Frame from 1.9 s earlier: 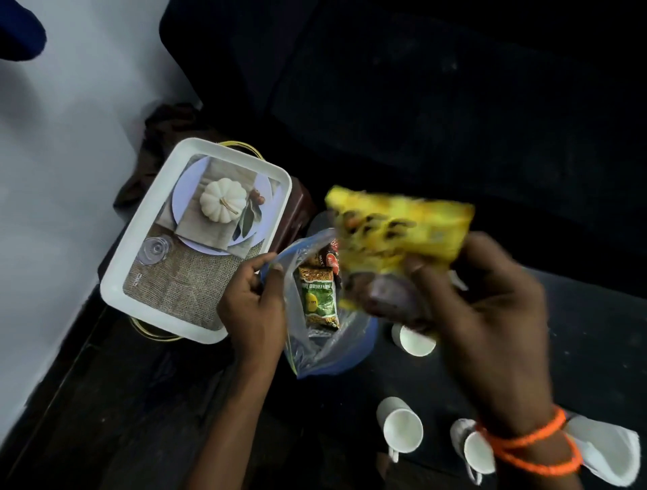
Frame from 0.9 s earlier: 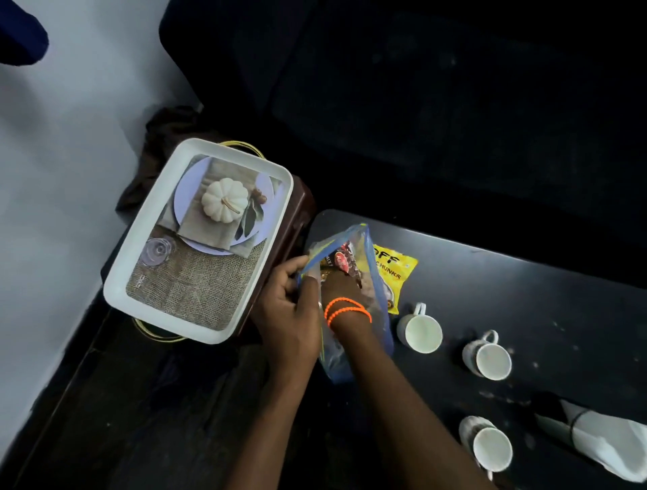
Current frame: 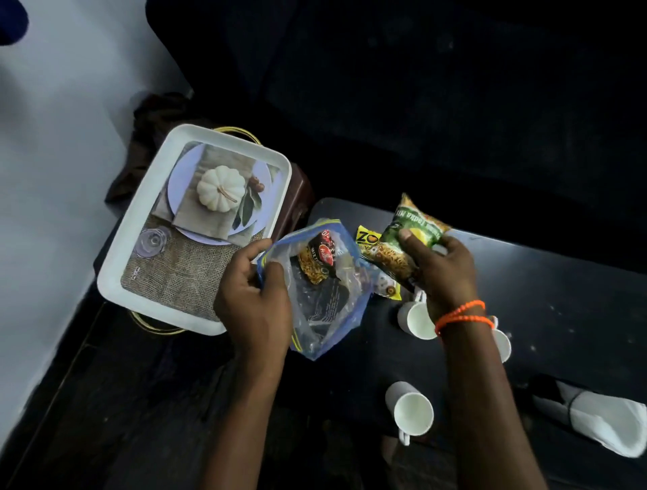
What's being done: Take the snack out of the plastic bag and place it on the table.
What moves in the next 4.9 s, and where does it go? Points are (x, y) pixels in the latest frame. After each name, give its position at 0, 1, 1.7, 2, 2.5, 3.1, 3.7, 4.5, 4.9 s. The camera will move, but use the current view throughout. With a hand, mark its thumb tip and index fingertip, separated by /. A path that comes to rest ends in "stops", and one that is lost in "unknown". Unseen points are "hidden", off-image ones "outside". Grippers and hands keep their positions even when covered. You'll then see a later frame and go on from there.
clear zip bag with blue seal: (318, 288) (348, 290) (282, 282) (269, 281) (294, 263) (368, 288) (512, 328) outside outside
green snack packet: (406, 239) (386, 253) stops
maroon mixture snack packet: (316, 258) hidden (429, 213) (352, 278) (351, 295) stops
left hand: (269, 263)/(271, 243) (296, 280)/(298, 256) (234, 282)/(237, 278) (203, 291)/(205, 299) (255, 282)/(266, 294) (376, 245)/(384, 240) (521, 259)/(567, 312) outside outside
right hand: (400, 234)/(411, 234) (318, 265)/(321, 268) (429, 223)/(452, 209) (351, 265)/(360, 257) (353, 269)/(363, 235) (375, 275)/(375, 284) (496, 321)/(510, 300) outside outside

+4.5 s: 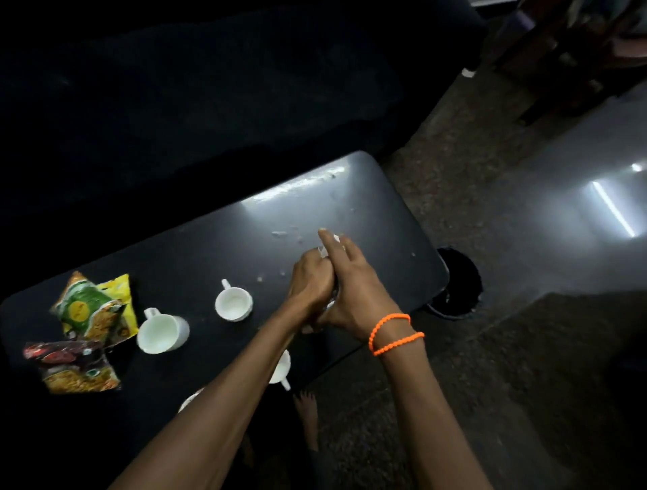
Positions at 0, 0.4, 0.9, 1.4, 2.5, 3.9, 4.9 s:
clear zip bag with blue seal: (330, 273) (430, 294) (519, 264) hidden hidden hidden hidden
green snack packet: (87, 309) (87, 309) (87, 309) (87, 309) (87, 309) (87, 309) (247, 233)
maroon mixture snack packet: (73, 367) (73, 367) (73, 367) (73, 367) (63, 375) (178, 261) (183, 263)
left hand: (335, 240)/(342, 262) (425, 284)/(438, 273) (478, 256)/(482, 255) (357, 252)/(367, 249) (30, 362)/(39, 361) (123, 252)/(116, 236) (219, 235)/(220, 212)
right hand: (310, 327)/(318, 233) (437, 276)/(446, 271) (501, 287)/(531, 260) (420, 261)/(444, 239) (36, 377)/(66, 324) (158, 263)/(162, 236) (241, 243)/(258, 214)

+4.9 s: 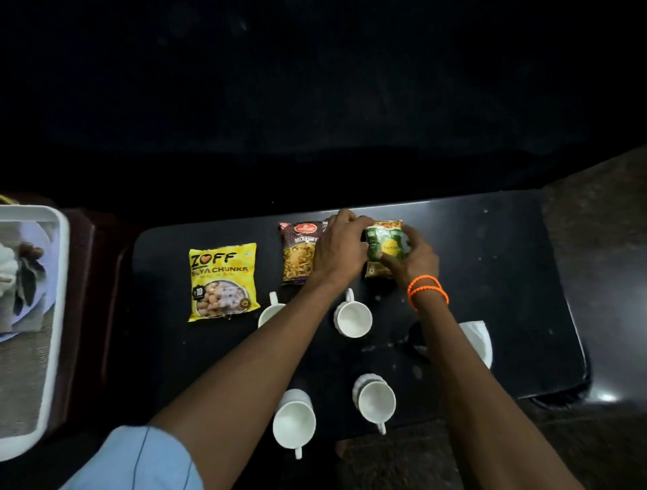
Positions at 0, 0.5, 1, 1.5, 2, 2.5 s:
yellow soya chunks packet: (223, 282) (223, 282) (223, 282) (229, 279) (232, 260) (233, 261)
maroon mixture snack packet: (302, 252) (302, 252) (319, 252) (310, 251) (301, 251) (301, 253)
left hand: (363, 243)/(370, 218) (369, 251)/(377, 227) (326, 256)/(320, 220) (226, 300)/(220, 258) (222, 287)/(216, 240) (222, 287)/(217, 235)
right hand: (376, 257)/(400, 230) (379, 257)/(389, 229) (375, 252)/(393, 225) (251, 268)/(248, 248) (308, 261)/(295, 236) (297, 265)/(298, 241)

